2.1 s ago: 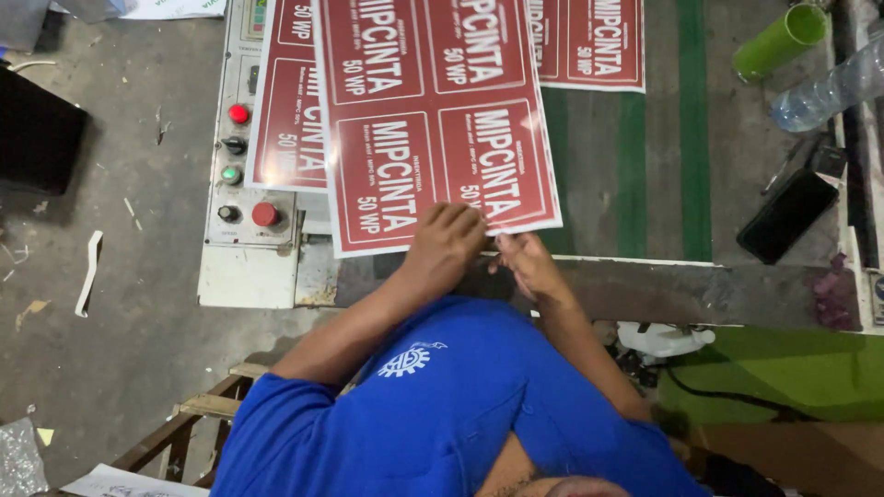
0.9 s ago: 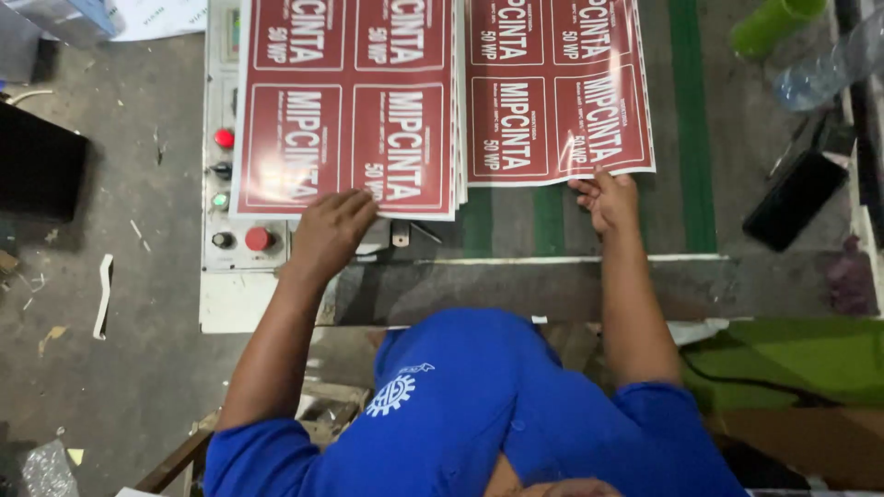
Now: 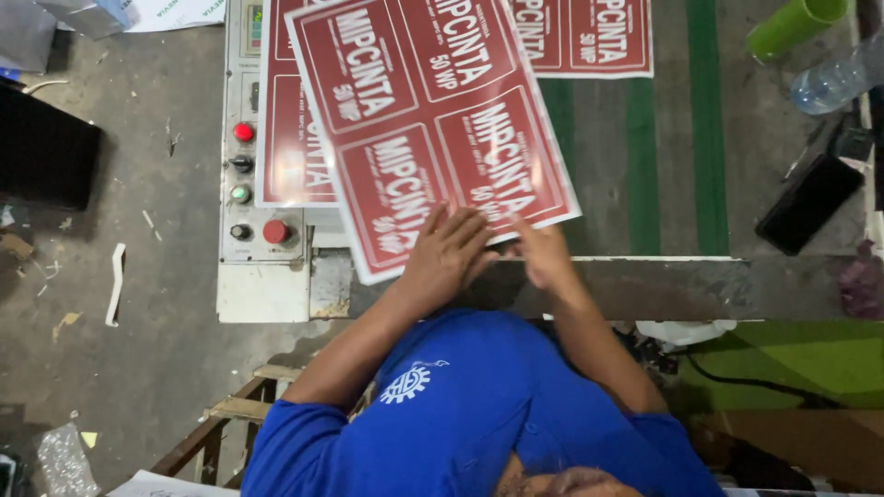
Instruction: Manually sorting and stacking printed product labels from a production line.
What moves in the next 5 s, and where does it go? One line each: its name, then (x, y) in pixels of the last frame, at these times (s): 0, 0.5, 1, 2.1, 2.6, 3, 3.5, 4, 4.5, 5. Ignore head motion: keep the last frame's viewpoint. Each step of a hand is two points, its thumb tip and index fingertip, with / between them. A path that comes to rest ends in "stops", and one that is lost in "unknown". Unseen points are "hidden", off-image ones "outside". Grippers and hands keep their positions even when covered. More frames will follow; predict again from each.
red MIPCINTA label sheet: (428, 121) (606, 142) (572, 120) (598, 10) hidden hidden hidden hidden hidden hidden
red MIPCINTA label sheet: (290, 131) (290, 131) (366, 108) (417, 88) (583, 123) (590, 129) (575, 42) (600, 36) hidden hidden
red MIPCINTA label sheet: hidden hidden hidden (280, 120) (280, 120) (375, 95) (375, 77) (426, 88) (569, 120) (588, 113)
red MIPCINTA label sheet: hidden hidden hidden hidden hidden hidden hidden (296, 114) (296, 114) (387, 88)
left hand: (486, 249)/(484, 225) (397, 215)/(400, 184) (393, 220)/(392, 204) (471, 238)/(473, 209) (436, 214)/(421, 175) (396, 198)/(396, 184) (387, 201)/(386, 195) (470, 226)/(473, 199) (433, 212)/(425, 180) (415, 207)/(415, 193)
right hand: (515, 216)/(512, 206) (667, 249)/(670, 237) (613, 207)/(614, 194) (510, 243)/(503, 226) (636, 241)/(642, 228) (631, 227)/(632, 218) (616, 125)/(611, 126) (510, 233)/(504, 217) (627, 235)/(627, 226) (635, 207)/(631, 201)

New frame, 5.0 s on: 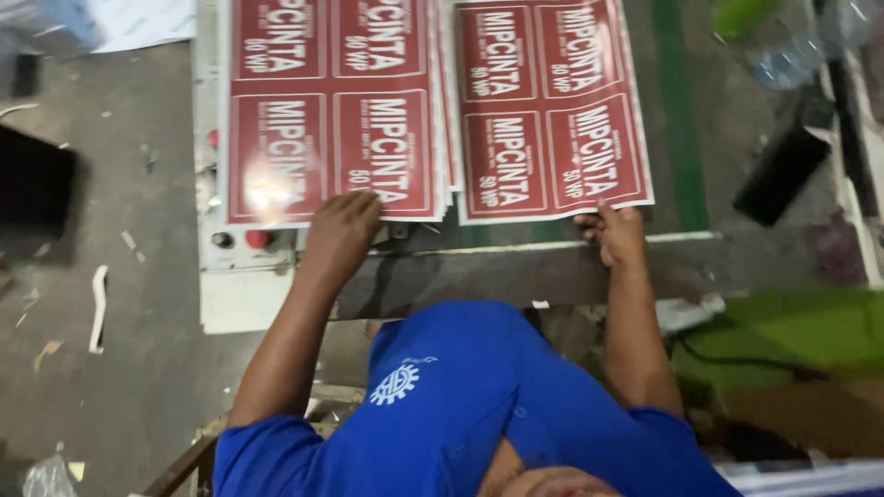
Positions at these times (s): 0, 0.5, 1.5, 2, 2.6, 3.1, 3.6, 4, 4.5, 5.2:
red MIPCINTA label sheet: (546, 108) (552, 44) hidden hidden hidden hidden hidden hidden hidden hidden
red MIPCINTA label sheet: (331, 97) (324, 99) (565, 144) (583, 119) (563, 38) (563, 38) (563, 38) hidden hidden hidden
red MIPCINTA label sheet: hidden hidden (317, 104) (353, 107) (343, 88) (425, 134) (570, 151) (555, 108) (553, 50) (553, 50)
red MIPCINTA label sheet: hidden hidden hidden hidden hidden (264, 111) (322, 81) (327, 97) (295, 94) (408, 147)
left hand: (377, 214)/(377, 200) (358, 203)/(363, 194) (375, 215)/(373, 187) (388, 212)/(392, 198) (409, 215)/(407, 188) (454, 236)/(447, 207) (366, 210)/(372, 187) (375, 214)/(371, 200) (287, 179)/(282, 169) (496, 267)/(496, 230)
right hand: (601, 197)/(597, 192) (596, 186)/(590, 175) (620, 231)/(620, 224) (612, 195)/(616, 187) (535, 211)/(529, 198) (542, 213)/(535, 205) (643, 240)/(643, 230) (613, 194)/(610, 191) (585, 186)/(589, 170) (508, 238)/(496, 229)

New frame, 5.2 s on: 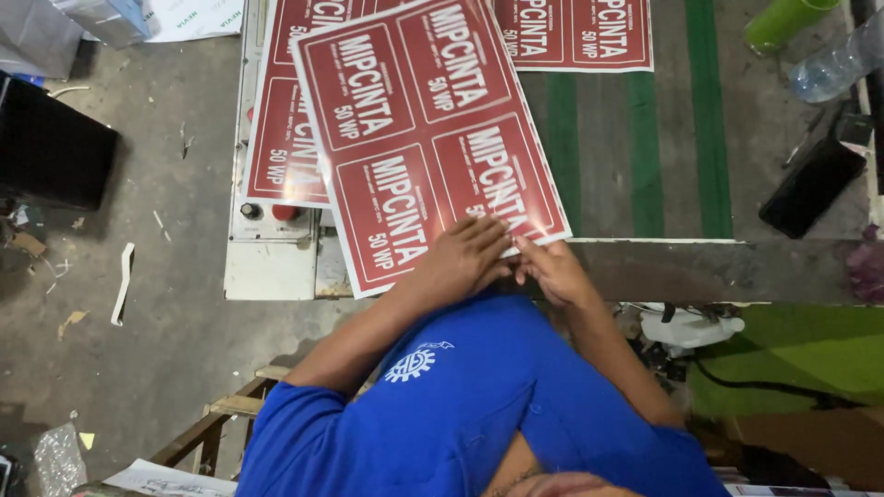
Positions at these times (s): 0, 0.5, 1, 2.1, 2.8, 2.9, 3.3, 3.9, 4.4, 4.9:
red MIPCINTA label sheet: (425, 141) (581, 142) (571, 105) hidden hidden hidden hidden hidden hidden hidden
red MIPCINTA label sheet: (280, 124) (280, 124) (357, 95) (549, 109) (577, 120) (574, 112) (583, 53) (583, 53) hidden hidden
red MIPCINTA label sheet: hidden hidden hidden (350, 90) (350, 107) (350, 106) (327, 87) (462, 137) (588, 154) (589, 119)
red MIPCINTA label sheet: hidden hidden hidden hidden hidden hidden (413, 161) (413, 161) (340, 101) (357, 101)
left hand: (505, 267)/(507, 231) (394, 227)/(392, 193) (385, 215)/(386, 201) (442, 227)/(439, 201) (388, 217)/(386, 201) (385, 218)/(386, 203) (342, 197)/(353, 181) (462, 232)/(457, 211) (361, 203)/(364, 187) (384, 206)/(385, 196)
right hand: (520, 241)/(509, 232) (644, 253)/(642, 244) (622, 195)/(621, 186) (605, 223)/(607, 211) (625, 206)/(622, 202) (624, 189)/(618, 191) (598, 213)/(592, 203) (573, 225)/(570, 216) (654, 252)/(653, 244) (636, 203)/(638, 195)

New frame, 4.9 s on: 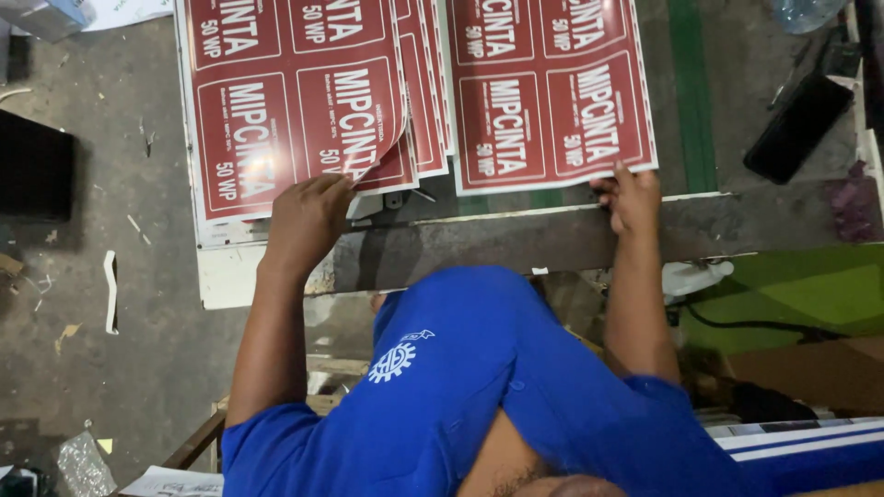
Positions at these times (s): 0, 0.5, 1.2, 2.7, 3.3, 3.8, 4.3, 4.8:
red MIPCINTA label sheet: (546, 80) (551, 10) (551, 10) hidden hidden hidden hidden hidden
red MIPCINTA label sheet: (297, 86) (281, 72) (488, 104) (557, 34) hidden hidden hidden hidden
red MIPCINTA label sheet: hidden hidden (277, 99) (353, 93) (537, 98) (546, 104) (544, 37) (544, 37)
red MIPCINTA label sheet: hidden hidden hidden (229, 122) (229, 122) (315, 97) (304, 80) (441, 87)
left hand: (349, 194)/(349, 183) (343, 188)/(345, 169) (398, 213)/(384, 187) (442, 199)/(449, 173) (397, 213)/(369, 172) (373, 196)/(369, 184) (327, 169)/(323, 153) (480, 229)/(473, 200)
right hand: (618, 160)/(619, 152) (557, 176)/(552, 164) (604, 196)/(604, 188) (501, 193)/(494, 176) (633, 203)/(635, 194) (622, 197)/(621, 192) (608, 166)/(604, 159) (524, 191)/(532, 168)

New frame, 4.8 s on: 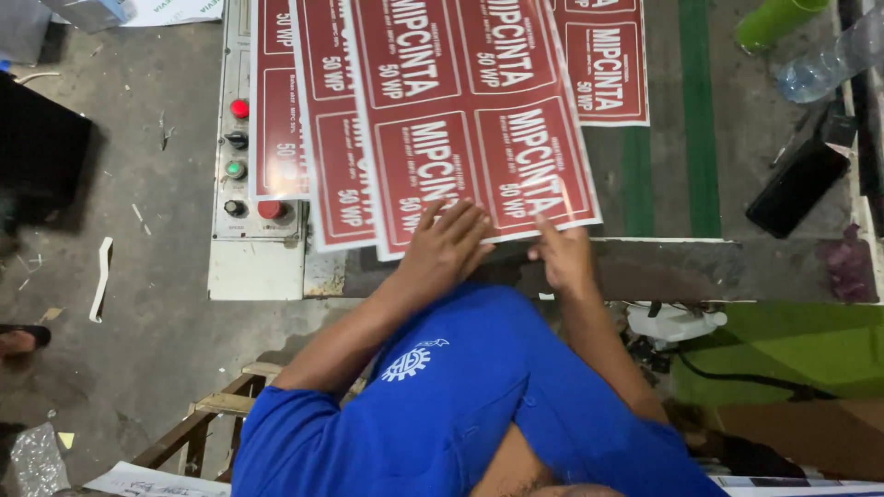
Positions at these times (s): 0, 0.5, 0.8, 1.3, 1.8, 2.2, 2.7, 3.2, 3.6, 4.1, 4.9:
red MIPCINTA label sheet: (470, 108) (591, 150) (574, 161) (557, 111) (595, 88) hidden hidden hidden hidden hidden hidden
red MIPCINTA label sheet: (334, 131) (380, 107) (366, 103) (365, 100) (434, 105) (546, 121) (583, 160) (577, 114) (620, 76) (620, 76) hidden
red MIPCINTA label sheet: hidden hidden hidden hidden (282, 122) (282, 122) (348, 90) (340, 82) (384, 92) (481, 118) (568, 152)
red MIPCINTA label sheet: hidden hidden hidden hidden hidden hidden hidden hidden hidden (319, 111) (358, 98)
left hand: (490, 246)/(487, 218) (370, 209)/(368, 174) (342, 196)/(350, 168) (339, 202)/(346, 171) (451, 244)/(451, 199) (419, 200)/(397, 156) (369, 168)/(371, 162) (343, 154)/(347, 151) (422, 201)/(434, 184) (432, 211)/(428, 192) (359, 172)/(359, 159)
right hand: (535, 215)/(544, 194) (649, 248)/(651, 246) (634, 256)/(633, 252) (611, 197)/(603, 205) (520, 217)/(511, 205) (615, 235)/(614, 230) (636, 264)/(635, 259) (623, 205)/(620, 205) (546, 220)/(545, 203) (580, 212)/(577, 212) (639, 248)/(639, 240)

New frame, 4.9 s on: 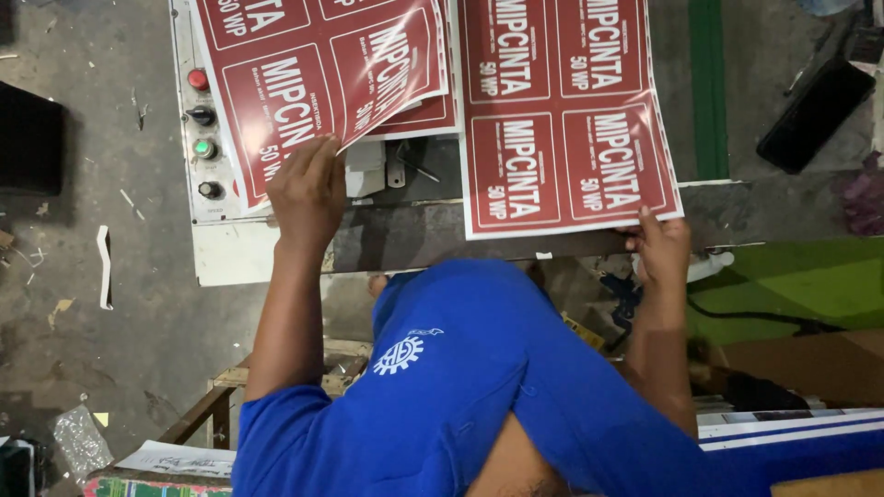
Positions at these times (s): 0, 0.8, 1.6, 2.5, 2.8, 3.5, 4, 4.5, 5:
red MIPCINTA label sheet: (564, 108) (594, 50) (594, 50) hidden hidden hidden hidden hidden hidden
red MIPCINTA label sheet: (325, 72) (395, 68) (600, 111) (552, 74) (554, 23) outside outside hidden hidden
red MIPCINTA label sheet: hidden (267, 116) (267, 116) (350, 66) (358, 53) (463, 76) (562, 110) (541, 77) (539, 3)
red MIPCINTA label sheet: hidden hidden hidden hidden hidden (278, 53) (309, 39) (328, 58) (333, 50)
left hand: (337, 153)/(335, 140) (443, 199)/(453, 171) (445, 177)/(426, 130) (364, 155)/(359, 150) (372, 165)/(368, 156) (446, 178)/(443, 159) (379, 160)/(369, 149) (358, 145)/(356, 138) (377, 160)/(376, 142)
right hand: (645, 205)/(645, 197) (502, 199)/(492, 177) (659, 221)/(657, 218) (602, 165)/(601, 161) (598, 108)/(592, 111) (558, 177)/(559, 163) (630, 205)/(631, 196) (597, 178)/(597, 170) (593, 124)/(590, 120)

